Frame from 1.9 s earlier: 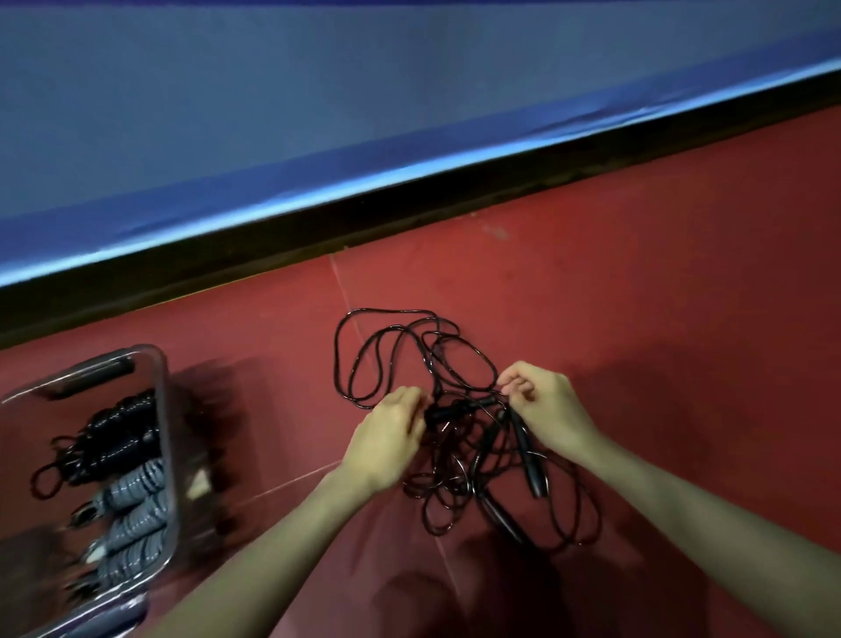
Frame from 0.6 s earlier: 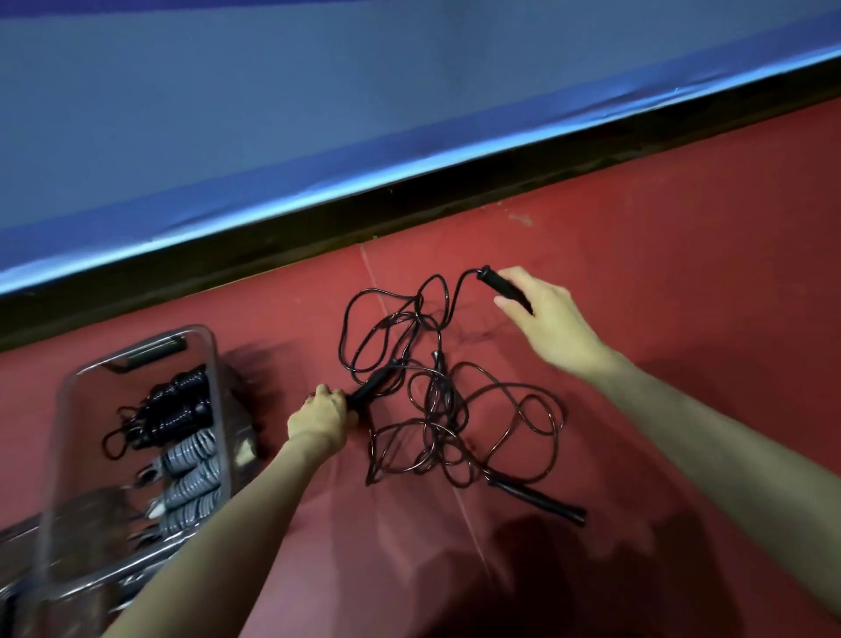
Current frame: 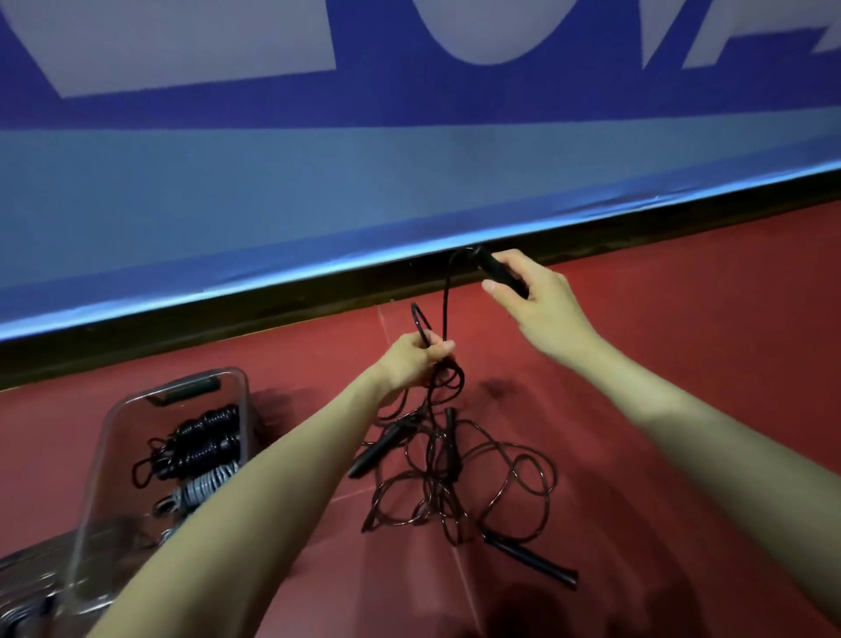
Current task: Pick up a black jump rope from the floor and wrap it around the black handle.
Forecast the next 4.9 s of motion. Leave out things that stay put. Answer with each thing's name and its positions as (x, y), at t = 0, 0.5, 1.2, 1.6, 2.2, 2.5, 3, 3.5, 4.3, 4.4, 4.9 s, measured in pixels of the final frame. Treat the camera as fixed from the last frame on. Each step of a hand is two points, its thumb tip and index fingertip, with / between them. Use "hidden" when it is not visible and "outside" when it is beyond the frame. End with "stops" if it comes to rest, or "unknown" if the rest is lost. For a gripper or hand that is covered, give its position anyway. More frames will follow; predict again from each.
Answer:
black jump rope: (434, 375) (396, 190) (329, 212) (342, 243) (371, 262) (387, 301) (411, 297) (424, 323) (375, 276) (374, 269) (317, 236)
left hand: (453, 345)/(440, 349) (351, 4)/(351, 28) (225, 86)/(247, 76) (282, 113)/(302, 114) (289, 132)/(298, 149) (255, 247)/(264, 275) (386, 282)/(404, 229) (372, 170)/(388, 187) (406, 298)/(410, 281) (388, 259)/(398, 281) (255, 51)/(295, 79)
right hand: (486, 282)/(480, 271) (497, 181)/(500, 177) (481, 301)/(468, 290) (409, 147)/(386, 161) (438, 155)/(440, 182) (506, 152)/(509, 165) (433, 113)/(438, 138) (442, 151)/(455, 171) (407, 38)/(402, 84) (411, 25)/(408, 63) (404, 298)/(401, 231)

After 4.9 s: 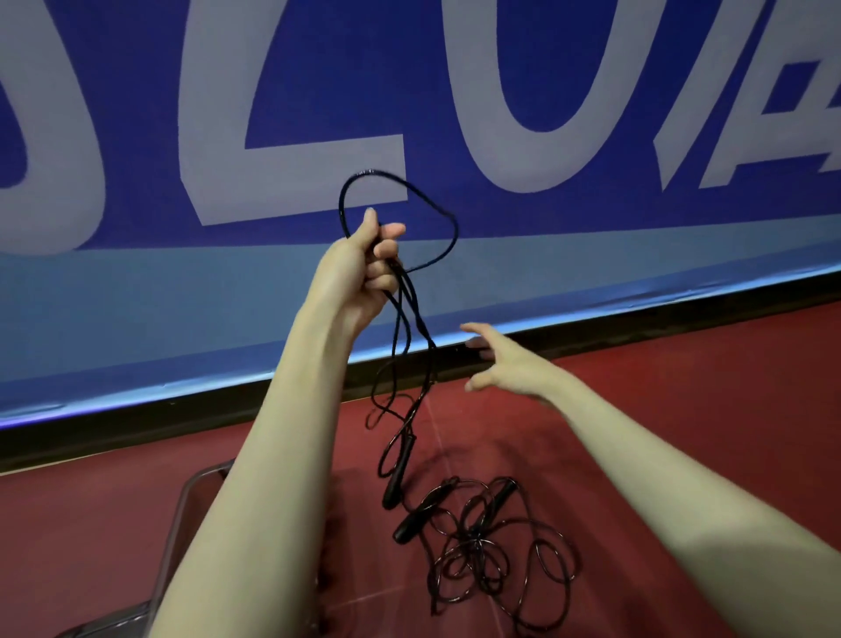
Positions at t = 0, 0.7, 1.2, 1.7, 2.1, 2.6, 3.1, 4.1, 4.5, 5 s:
black jump rope: (405, 342) (375, 375) (428, 393) (410, 396) (432, 382) (447, 374) (464, 353) (434, 373) (411, 396) (463, 401)
left hand: (373, 213)/(400, 231) (308, 293)/(325, 299) (386, 371)/(399, 347) (410, 338)/(403, 356) (387, 237)/(389, 241) (315, 264)/(338, 261) (462, 429)/(501, 401) (363, 210)/(366, 224) (282, 221)/(286, 230) (339, 383)/(344, 399)
right hand: (466, 391)/(461, 331) (448, 352)/(444, 361) (454, 284)/(435, 275) (531, 302)/(530, 283) (442, 402)/(415, 368) (467, 361)/(461, 366) (486, 203)/(480, 213) (457, 388)/(421, 369) (427, 452)/(431, 470) (452, 341)/(459, 357)

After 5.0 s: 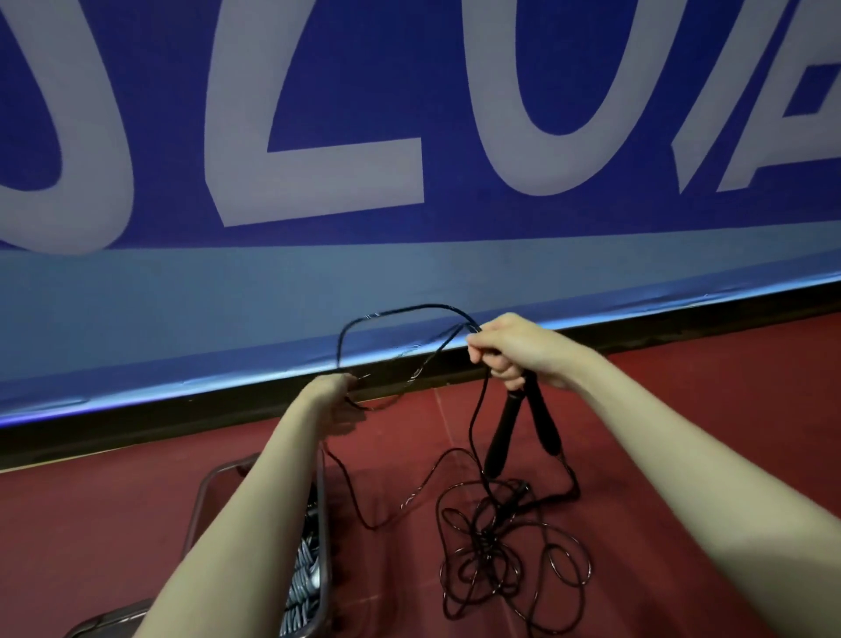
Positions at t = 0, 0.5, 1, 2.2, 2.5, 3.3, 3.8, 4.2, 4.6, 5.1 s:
black jump rope: (480, 401) (512, 385) (514, 373) (472, 353) (483, 335) (501, 302) (482, 314) (496, 312) (503, 319) (492, 339)
left hand: (356, 382)/(361, 397) (379, 319)/(385, 294) (457, 288)/(449, 313) (377, 236)/(400, 256) (405, 273)/(410, 285) (432, 258)/(435, 280) (383, 263)/(389, 280) (400, 273)/(403, 273) (405, 292)/(415, 312) (381, 288)/(397, 307)
right hand: (470, 341)/(477, 357) (510, 312)/(517, 329) (512, 322)/(525, 332) (488, 407)/(490, 409) (510, 341)/(522, 340) (515, 319)/(537, 321) (503, 344)/(496, 349) (517, 342)/(534, 358) (537, 349)/(526, 357) (520, 360)/(509, 356)

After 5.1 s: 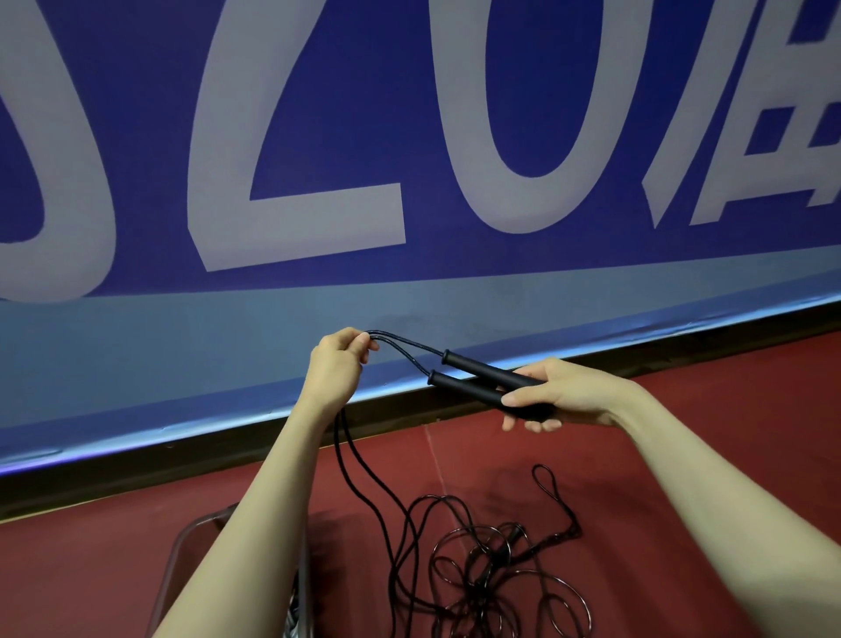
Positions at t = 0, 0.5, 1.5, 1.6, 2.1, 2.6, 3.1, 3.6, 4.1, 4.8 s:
black jump rope: (473, 381) (508, 319) (542, 320) (533, 321) (439, 403) (472, 330) (486, 354) (471, 358) (453, 356) (449, 354)
left hand: (361, 331)/(377, 351) (390, 337)/(399, 364) (429, 367)/(422, 377) (420, 336)/(416, 343) (422, 324)/(422, 331) (448, 363)/(443, 381) (472, 357)/(461, 353) (459, 350)/(447, 357) (440, 338)/(424, 350) (435, 332)/(412, 348)
right hand: (502, 403)/(492, 397) (522, 335)/(516, 340) (522, 336)/(541, 326) (521, 349)/(528, 341) (467, 443)/(450, 444) (485, 360)/(467, 357) (510, 386)/(485, 373) (483, 354)/(482, 345) (467, 345)/(474, 348) (477, 327)/(470, 335)

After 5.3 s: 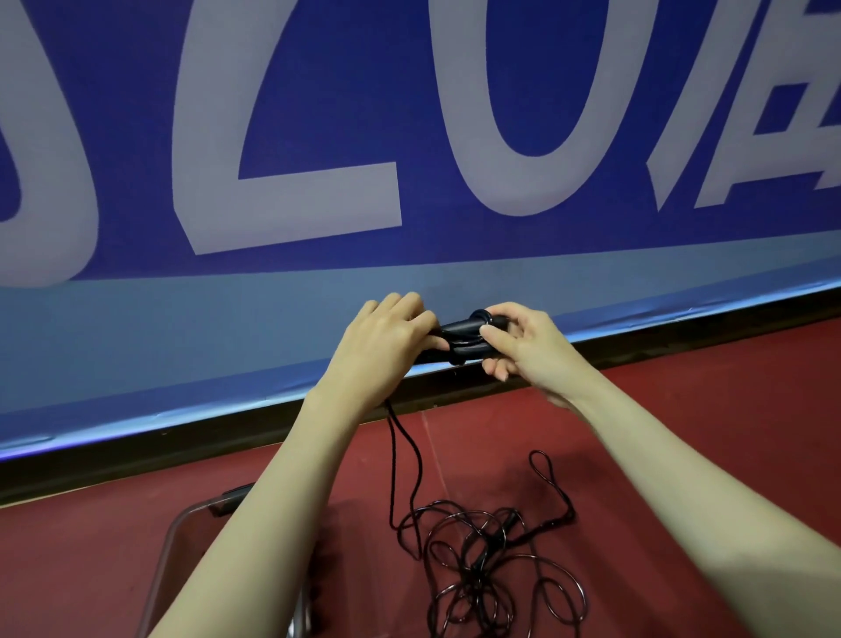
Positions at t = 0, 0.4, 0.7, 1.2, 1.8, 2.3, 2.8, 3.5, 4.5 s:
black jump rope: (453, 339) (496, 300) (470, 332) (455, 403) (451, 398) (493, 277) (464, 357) (444, 309) (457, 359)
left hand: (446, 336)/(422, 337) (501, 368)/(472, 371) (480, 333)/(471, 349) (458, 367)/(428, 369) (454, 352)/(455, 364) (495, 344)/(480, 366) (475, 339)/(451, 346) (438, 315)/(438, 330) (456, 336)/(440, 345)
right hand: (481, 328)/(476, 320) (528, 306)/(523, 312) (487, 322)/(481, 308) (476, 368)/(467, 362) (479, 355)/(472, 353) (535, 276)/(534, 273) (489, 328)/(483, 322) (492, 291)/(490, 285) (491, 325)/(484, 319)

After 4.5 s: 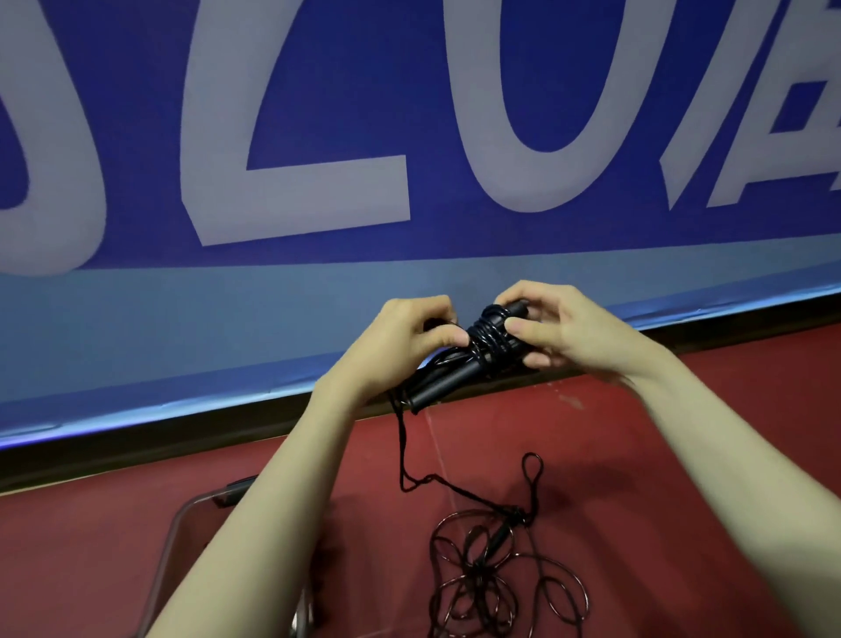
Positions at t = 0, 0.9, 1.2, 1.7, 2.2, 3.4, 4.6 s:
black jump rope: (467, 355) (515, 283) (496, 317) (456, 344) (516, 260) (474, 332) (468, 354)
left hand: (466, 332)/(450, 341) (488, 334)/(485, 372) (486, 326)/(481, 341) (446, 315)/(439, 343) (471, 313)/(480, 348) (463, 312)/(449, 331) (458, 329)/(445, 344)
right hand: (502, 322)/(495, 315) (556, 279)/(559, 272) (528, 299)/(525, 289) (500, 316)/(489, 309) (551, 265)/(553, 265) (467, 360)/(483, 283) (462, 387)/(463, 332)

